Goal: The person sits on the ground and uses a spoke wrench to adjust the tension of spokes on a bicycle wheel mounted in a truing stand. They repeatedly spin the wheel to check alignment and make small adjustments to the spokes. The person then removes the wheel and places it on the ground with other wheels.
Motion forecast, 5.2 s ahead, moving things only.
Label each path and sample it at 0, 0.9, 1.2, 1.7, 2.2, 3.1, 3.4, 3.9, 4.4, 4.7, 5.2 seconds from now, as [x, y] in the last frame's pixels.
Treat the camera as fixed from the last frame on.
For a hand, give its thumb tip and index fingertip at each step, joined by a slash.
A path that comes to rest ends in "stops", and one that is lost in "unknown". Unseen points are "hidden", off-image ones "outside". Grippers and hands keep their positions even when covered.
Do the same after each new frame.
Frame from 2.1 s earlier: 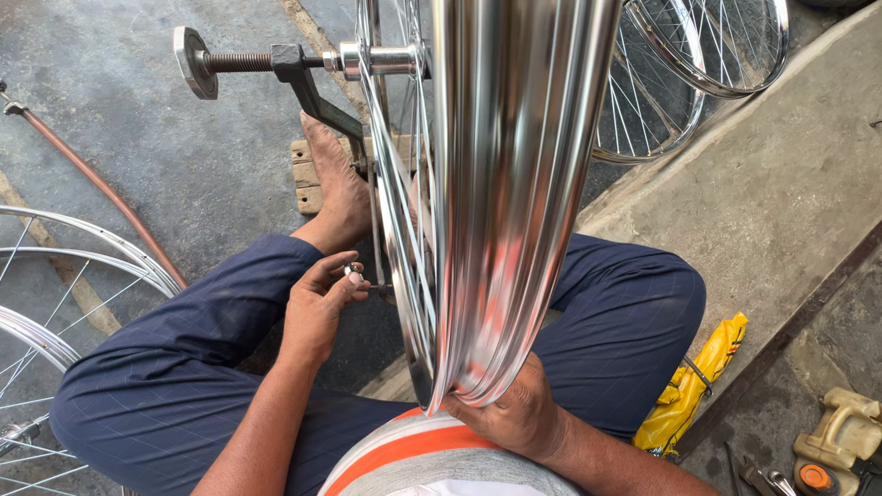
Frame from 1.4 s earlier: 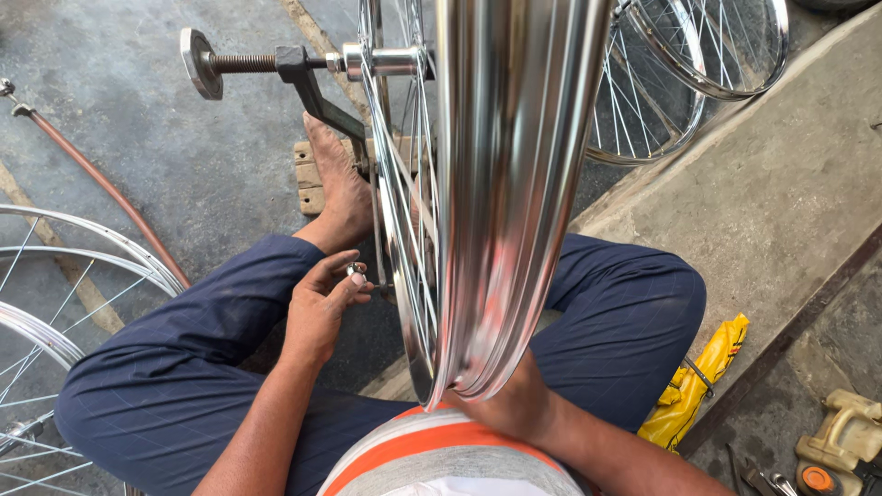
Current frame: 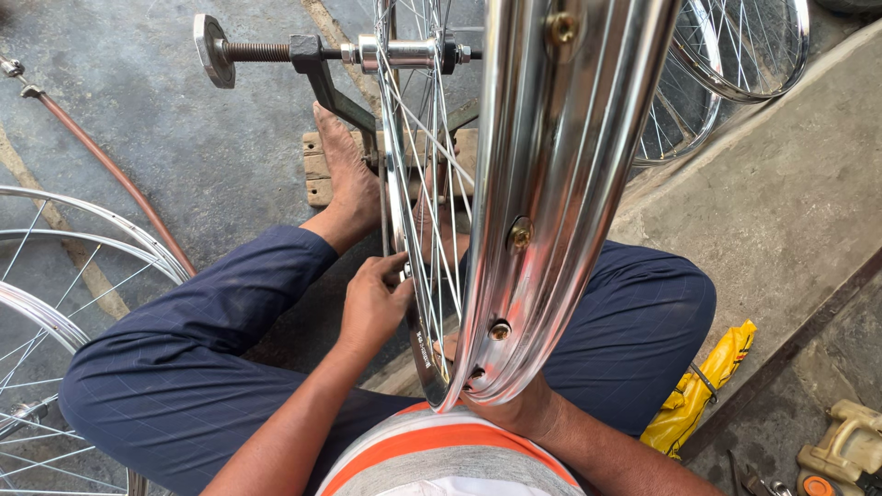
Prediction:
chrome spoked bicycle wheel: [521, 193] [515, 192] [506, 191] [502, 193] [515, 193] [501, 190] [498, 189] [497, 188] [504, 189] [500, 189] [493, 188]
small round metal spoke wrench: [402, 273] [409, 273] [394, 253] [401, 255] [407, 268] [406, 265] [410, 262] [410, 266] [413, 284] [420, 301] [412, 278]
left hand: [413, 280]/[405, 253] [408, 285]/[421, 275] [393, 252]/[395, 239] [409, 262]/[402, 246] [405, 269]/[418, 256] [404, 267]/[416, 260] [415, 272]/[423, 259] [425, 276]/[421, 247] [421, 296]/[424, 292] [418, 307]/[440, 300] [419, 284]/[415, 265]
right hand: [443, 385]/[447, 355] [442, 365]/[440, 342] [447, 374]/[443, 356] [443, 377]/[445, 354] [444, 379]/[449, 350] [440, 385]/[447, 358] [443, 385]/[446, 365] [448, 379]/[454, 363] [450, 375]/[456, 366] [457, 392]/[456, 379] [448, 370]/[451, 345]

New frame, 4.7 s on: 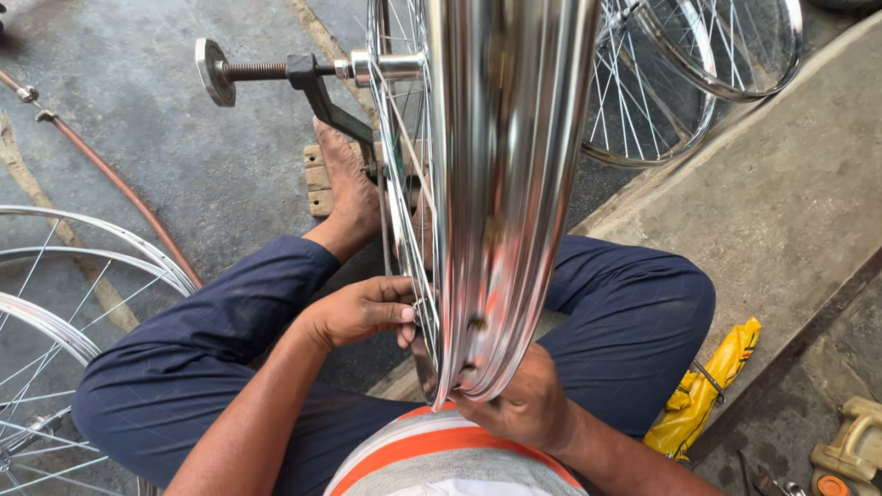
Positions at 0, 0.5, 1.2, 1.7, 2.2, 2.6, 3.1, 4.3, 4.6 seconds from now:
small round metal spoke wrench: [418, 306] [410, 284] [390, 282] [401, 275] [405, 269] [381, 233] [369, 262] [393, 262] [401, 268]
left hand: [415, 312]/[437, 305] [417, 289]/[413, 271] [398, 292]/[390, 269] [414, 279]/[404, 256] [403, 278]/[409, 264] [379, 233]/[376, 218] [369, 258]/[370, 244] [393, 267]/[390, 250] [401, 274]/[400, 255]
right hand: [451, 393]/[450, 380] [445, 372]/[447, 348] [432, 385]/[437, 349] [438, 390]/[446, 363] [441, 383]/[448, 361] [452, 398]/[460, 382] [446, 371]/[447, 353] [438, 385]/[443, 362] [437, 376]/[443, 351]

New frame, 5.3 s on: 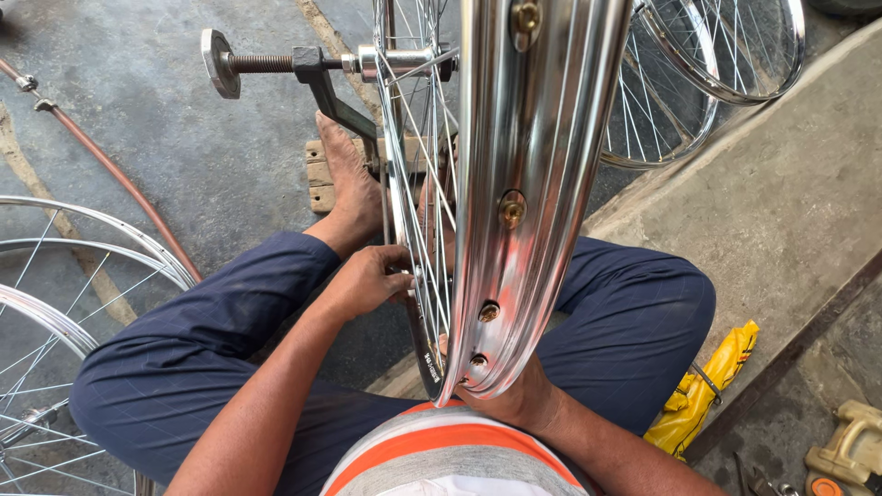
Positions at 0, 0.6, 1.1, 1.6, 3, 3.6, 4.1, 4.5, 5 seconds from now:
chrome spoked bicycle wheel: [504, 193] [494, 192] [476, 190] [487, 187] [486, 187] [496, 189] [507, 190] [513, 188] [503, 189]
small round metal spoke wrench: [411, 280] [417, 278] [404, 271] [384, 244] [360, 252] [371, 258] [401, 269] [404, 270] [406, 281]
left hand: [412, 282]/[414, 268] [423, 286]/[439, 264] [419, 284]/[410, 267] [375, 249]/[379, 233] [355, 251]/[359, 234] [371, 256]/[370, 241] [402, 268]/[399, 246] [410, 281]/[409, 262] [425, 291]/[404, 275]
right hand: [439, 382]/[443, 353] [449, 382]/[452, 363] [443, 378]/[447, 360] [444, 365]/[439, 347] [447, 374]/[451, 364] [439, 375]/[438, 361] [436, 384]/[437, 365] stops

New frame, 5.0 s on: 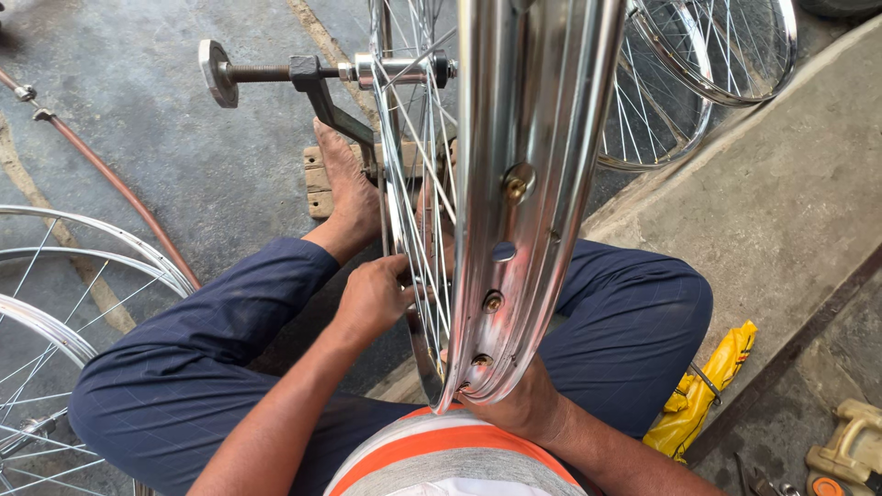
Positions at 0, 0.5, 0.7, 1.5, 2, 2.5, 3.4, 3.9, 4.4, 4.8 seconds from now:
chrome spoked bicycle wheel: [504, 193] [501, 195] [509, 194] [524, 195] [517, 194] [503, 191] [495, 193] [497, 191] stops
small round metal spoke wrench: [407, 284] [387, 276] [401, 271] [405, 265] [406, 275] [398, 269] [401, 268] [408, 277] [407, 281] [400, 271]
left hand: [426, 294]/[405, 278] [380, 278]/[383, 261] [392, 270]/[396, 257] [414, 270]/[400, 254] [409, 279]/[417, 266] [398, 270]/[398, 254] [412, 281]/[415, 261] [418, 285]/[431, 274] [415, 292]/[407, 274] [405, 277]/[396, 260]
right hand: [443, 387]/[448, 364] [442, 386]/[452, 371] [447, 390]/[454, 372] [444, 396]/[455, 362] [444, 396]/[455, 382] [441, 386]/[442, 359] [447, 380]/[446, 367] [448, 384]/[453, 374] [450, 380]/[454, 360] [450, 385]/[459, 370]

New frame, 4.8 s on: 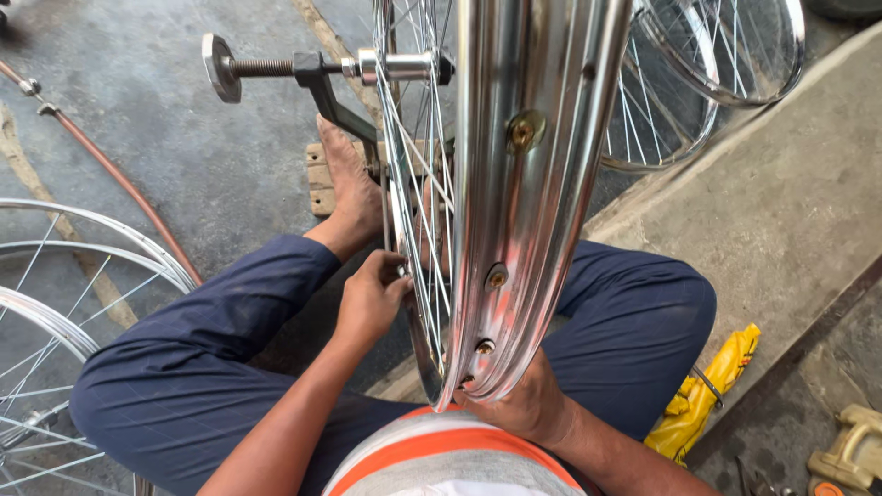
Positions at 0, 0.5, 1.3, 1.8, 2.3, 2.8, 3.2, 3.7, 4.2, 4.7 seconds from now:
chrome spoked bicycle wheel: [504, 193] [504, 194] [492, 189] [498, 191] [504, 193] [504, 194] [500, 193] [486, 194] [491, 192] [501, 191]
small round metal spoke wrench: [401, 271] [405, 270] [391, 232] [397, 258] [402, 266] [410, 269] [413, 272] [405, 265] [378, 256] [350, 247]
left hand: [405, 278]/[397, 261] [409, 281]/[405, 255] [385, 230]/[388, 213] [398, 258]/[399, 243] [411, 276]/[416, 261] [420, 276]/[410, 260] [424, 285]/[437, 259] [416, 285]/[412, 266] [406, 249]/[410, 237] [347, 244]/[347, 237]
right hand: [451, 387]/[460, 373] [449, 390]/[457, 374] [449, 392]/[455, 377] [447, 393]/[454, 384] [442, 395]/[454, 387] [442, 397]/[453, 386] [454, 399]/[458, 382] [450, 380]/[455, 364] [452, 401]/[462, 374] [426, 357]/[431, 339]

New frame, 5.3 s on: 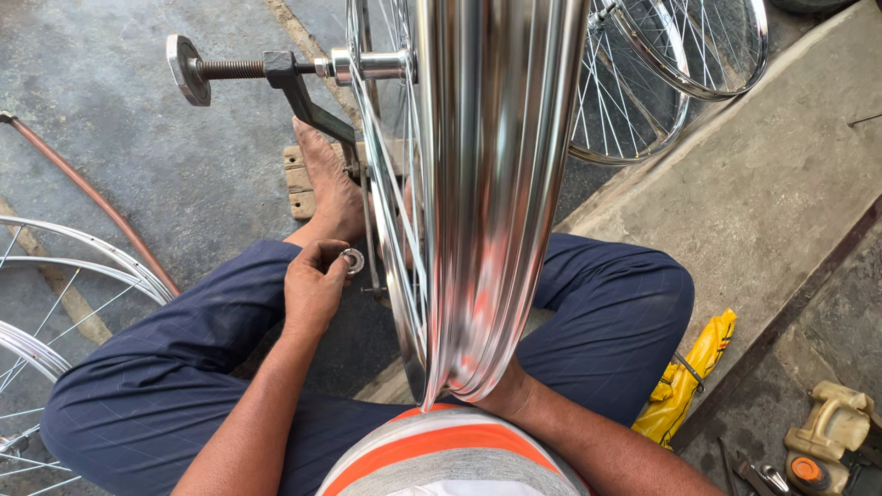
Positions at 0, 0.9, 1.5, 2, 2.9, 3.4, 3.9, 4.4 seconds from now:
chrome spoked bicycle wheel: [474, 193] [467, 192] [479, 191] [490, 189] [491, 194] [482, 193] [497, 193] [369, 115]
small round metal spoke wrench: [351, 260] [363, 263] [373, 264] [351, 265] [353, 263] [355, 265] [382, 263] hidden
left hand: [346, 258]/[347, 249] [361, 262]/[363, 246] [370, 266]/[369, 249] [349, 267]/[348, 251] [351, 266]/[349, 250] [352, 268]/[350, 251] [383, 270]/[377, 250] [344, 178]/[355, 184]
right hand: [428, 364]/[429, 350] [433, 371]/[434, 361] [425, 377]/[429, 348] [414, 377]/[419, 351] [434, 395]/[436, 363] [431, 390]/[431, 361] [432, 389]/[432, 358] [428, 380]/[436, 370]

